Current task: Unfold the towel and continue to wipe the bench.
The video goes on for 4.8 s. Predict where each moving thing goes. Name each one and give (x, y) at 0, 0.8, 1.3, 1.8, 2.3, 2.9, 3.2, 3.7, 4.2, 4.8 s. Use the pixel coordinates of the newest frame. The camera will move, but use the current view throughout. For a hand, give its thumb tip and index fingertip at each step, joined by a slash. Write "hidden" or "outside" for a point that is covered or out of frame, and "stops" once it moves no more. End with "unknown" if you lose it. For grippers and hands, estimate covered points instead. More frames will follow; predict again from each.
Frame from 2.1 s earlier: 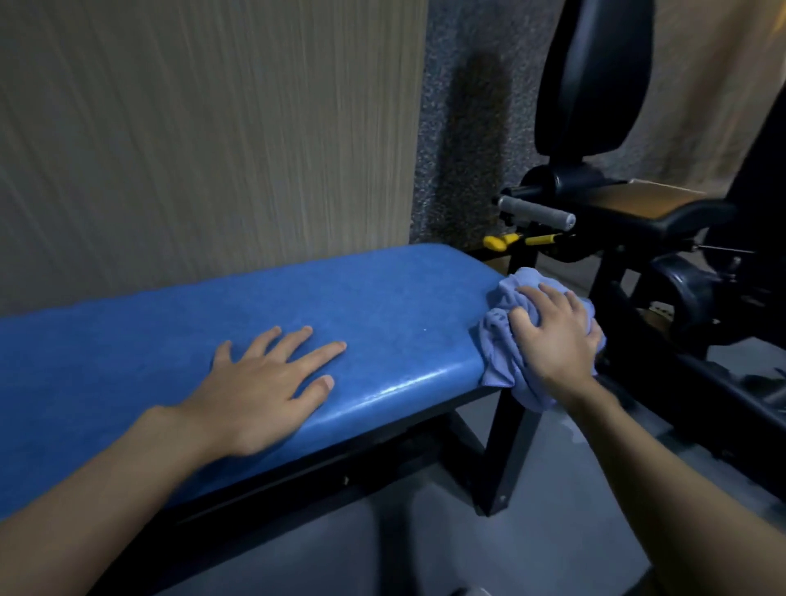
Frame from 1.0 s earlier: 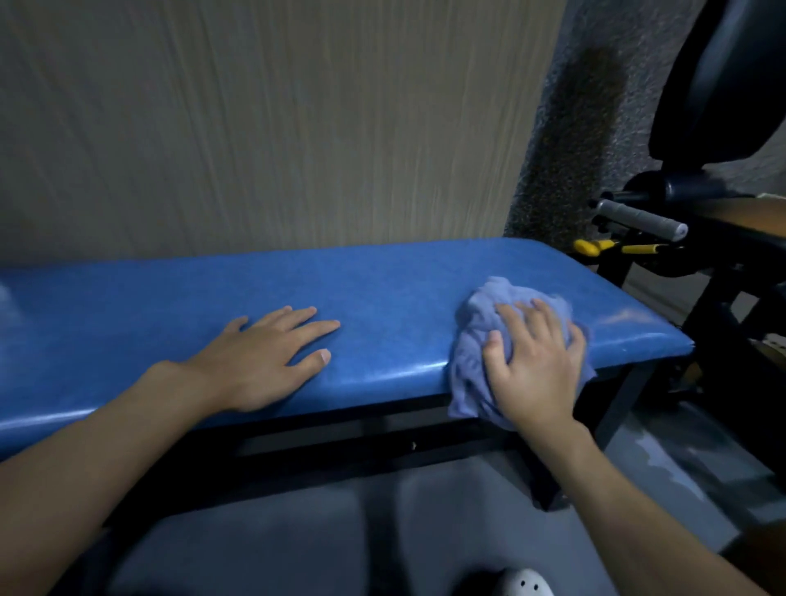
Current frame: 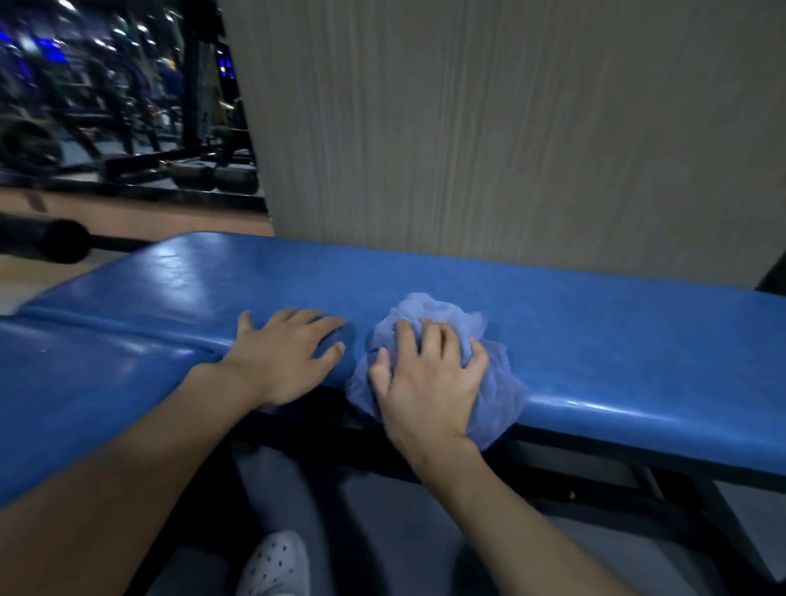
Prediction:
light purple towel: (435, 366) (328, 348) (254, 336) (204, 313) (132, 293) (142, 264) (187, 246) (234, 250) (267, 250) (305, 256)
left hand: (340, 338)/(342, 316) (342, 338)/(329, 327) (293, 313)/(265, 303) (239, 284)/(207, 281) (173, 269)/(152, 265) (172, 248)/(162, 234) (210, 238)/(207, 230) (264, 248)/(266, 236) (295, 249)/(287, 251) (336, 249)/(329, 240)
right hand: (388, 356)/(406, 346) (454, 315)/(463, 333) (380, 305)/(396, 333) (343, 300)/(346, 311) (277, 268)/(278, 273) (283, 263)/(292, 252) (283, 265)/(291, 251) (284, 264)/(291, 256) (355, 265)/(363, 255) (382, 267)/(385, 256)

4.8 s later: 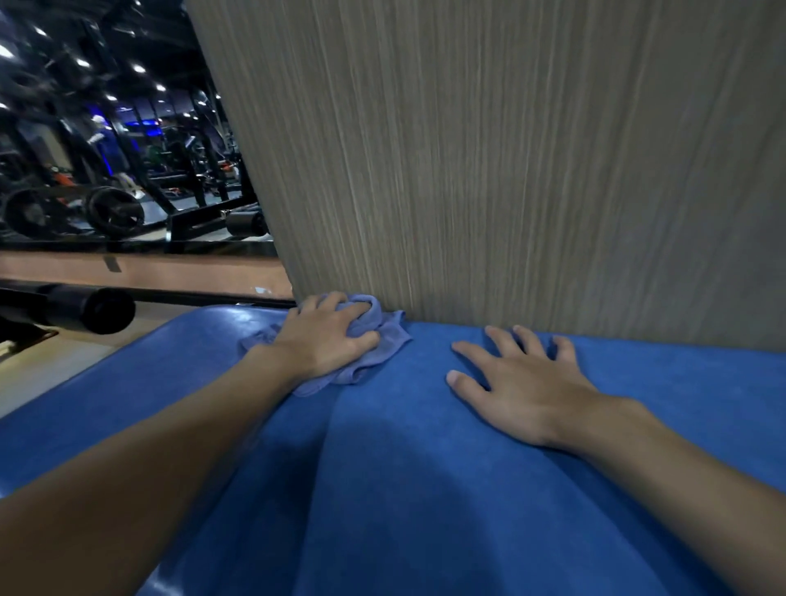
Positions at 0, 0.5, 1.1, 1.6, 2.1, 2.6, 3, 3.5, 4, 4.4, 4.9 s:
light purple towel: (334, 342) (355, 346) (413, 354) (558, 373) (518, 366) (593, 377) (752, 401) (747, 405) outside outside outside
left hand: (376, 331)/(369, 311) (401, 338)/(386, 313) (465, 347)/(442, 320) (626, 373)/(598, 341) (583, 354)/(555, 334) (659, 372)/(631, 341) outside (622, 359)/(601, 340) (754, 419)/(712, 369) outside outside
right hand: (451, 370)/(453, 340) (517, 379)/(505, 348) (610, 388)/(606, 362) (725, 404)/(698, 371) (783, 418)/(746, 379) outside outside (667, 375)/(660, 339) outside outside outside

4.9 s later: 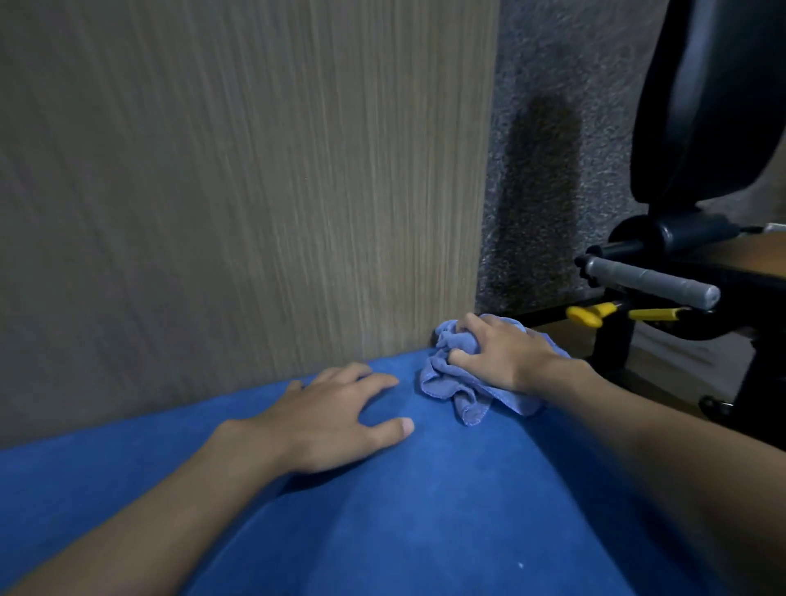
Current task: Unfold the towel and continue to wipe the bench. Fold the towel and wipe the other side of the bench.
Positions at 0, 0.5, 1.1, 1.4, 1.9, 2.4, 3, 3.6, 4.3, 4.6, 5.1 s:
light purple towel: (489, 366) (503, 361) (626, 428) (728, 502) outside hidden hidden hidden hidden hidden hidden
left hand: (413, 421)/(398, 381) (475, 437)/(437, 381) (475, 434)/(455, 396) (470, 465)/(462, 428) outside unknown
right hand: (449, 349)/(466, 346) (475, 343)/(488, 331) (590, 403)/(588, 355) (676, 449)/(673, 401) outside unknown

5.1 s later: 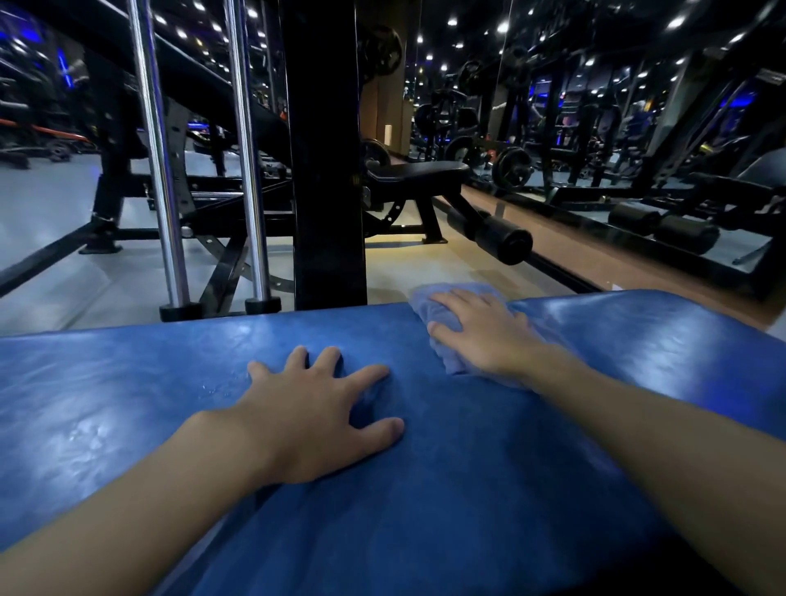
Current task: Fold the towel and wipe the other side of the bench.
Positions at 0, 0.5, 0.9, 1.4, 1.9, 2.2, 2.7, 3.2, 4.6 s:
light purple towel: (473, 332) (519, 384) (561, 476) (452, 326) (499, 432) (532, 489) (430, 327) (455, 415) (464, 486)
left hand: (404, 422)/(389, 368) (404, 423)/(386, 367) (391, 423)/(376, 369) (385, 425)/(377, 368) (387, 428)/(374, 372) (360, 427)/(351, 375) (351, 427)/(344, 373) (349, 428)/(341, 373) (316, 427)/(317, 372)
right hand: (433, 320)/(429, 295) (468, 387)/(455, 346) (504, 492)/(477, 387) (415, 316)/(417, 289) (465, 444)/(445, 380) (471, 512)/(446, 399) (385, 316)/(388, 290) (414, 425)/(403, 367) (382, 505)/(371, 402)

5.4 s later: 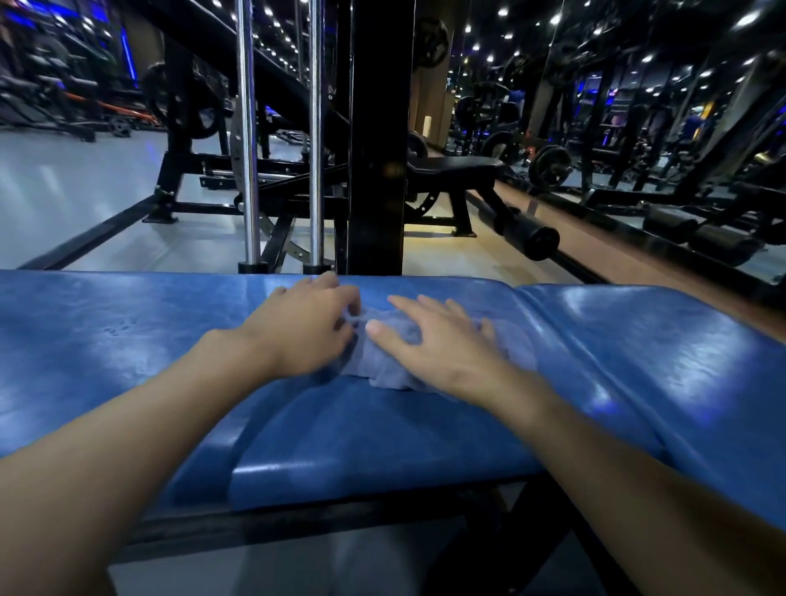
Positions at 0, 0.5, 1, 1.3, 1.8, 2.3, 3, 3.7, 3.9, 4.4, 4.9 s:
light purple towel: (430, 350) (461, 386) (415, 292) (421, 326) (425, 389) (396, 289) (386, 407) (369, 291) (368, 317) (360, 393) (347, 291)
left hand: (349, 319)/(357, 311) (326, 348)/(325, 319) (324, 347)/(326, 315) (322, 350)/(324, 319) (304, 351)/(302, 322) (297, 351)/(301, 320) (284, 346)/(293, 321) (276, 351)/(285, 322) (266, 341)/(276, 317) (249, 347)/(257, 322) (240, 347)/(255, 321)
right hand: (370, 329)/(389, 301) (404, 412)/(405, 351) (370, 284)/(372, 269) (377, 324)/(381, 301) (383, 408)/(379, 348) (355, 277)/(361, 270) (345, 437)/(357, 357) (325, 286)/(338, 267) (323, 319)/(341, 291) (303, 405)/(315, 354) (302, 283)/(318, 272)

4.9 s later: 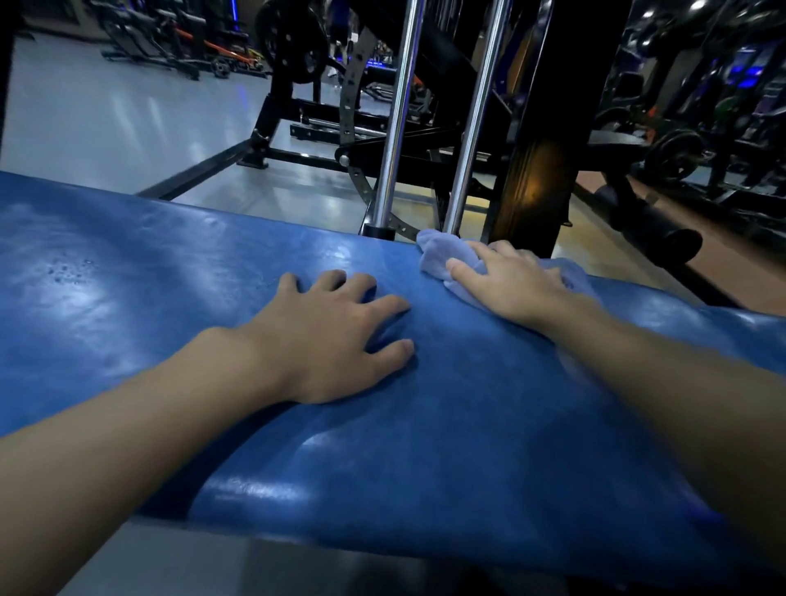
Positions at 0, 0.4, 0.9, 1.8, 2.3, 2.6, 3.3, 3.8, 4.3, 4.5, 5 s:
light purple towel: (501, 279) (507, 341) (518, 388) (476, 374) (499, 438) (462, 375) (442, 344) (437, 392) (417, 270) (417, 295) (425, 434)
left hand: (417, 341)/(408, 302) (375, 328)/(370, 293) (372, 327)/(368, 297) (322, 312)/(327, 295) (658, 472)/(582, 381) (597, 435)/(561, 363) (551, 383)/(522, 329) (539, 428)/(503, 343) (482, 278)/(460, 251) (483, 312)/(467, 279) (529, 480)/(483, 368)
right hand: (454, 262)/(462, 249) (453, 335)/(463, 296) (460, 380)/(449, 326) (392, 372)/(410, 319) (635, 359)/(618, 339) (630, 368)/(607, 338) (622, 376)/(601, 339) (572, 345)/(561, 314) (554, 354)/(543, 320) (553, 354)/(543, 320) (557, 347)/(540, 331)

